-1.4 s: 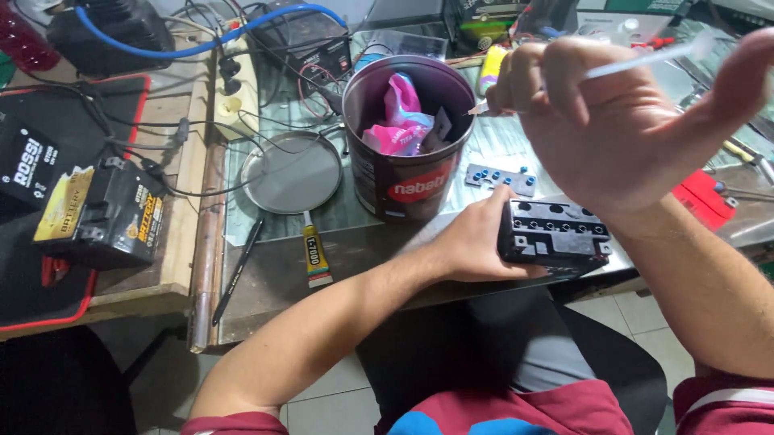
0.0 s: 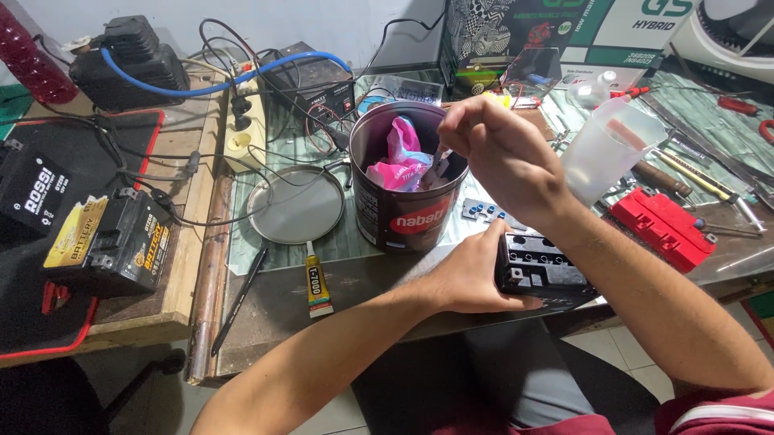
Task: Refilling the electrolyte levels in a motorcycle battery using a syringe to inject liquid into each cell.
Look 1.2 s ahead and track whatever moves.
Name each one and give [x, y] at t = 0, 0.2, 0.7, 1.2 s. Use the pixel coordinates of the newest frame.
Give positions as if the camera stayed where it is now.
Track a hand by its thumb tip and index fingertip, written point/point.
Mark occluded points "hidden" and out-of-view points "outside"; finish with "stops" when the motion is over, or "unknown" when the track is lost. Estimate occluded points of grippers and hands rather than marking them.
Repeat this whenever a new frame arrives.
right hand: [477, 128]/[450, 134] [488, 124]/[454, 137] [469, 136]/[435, 137] [480, 142]/[462, 146]

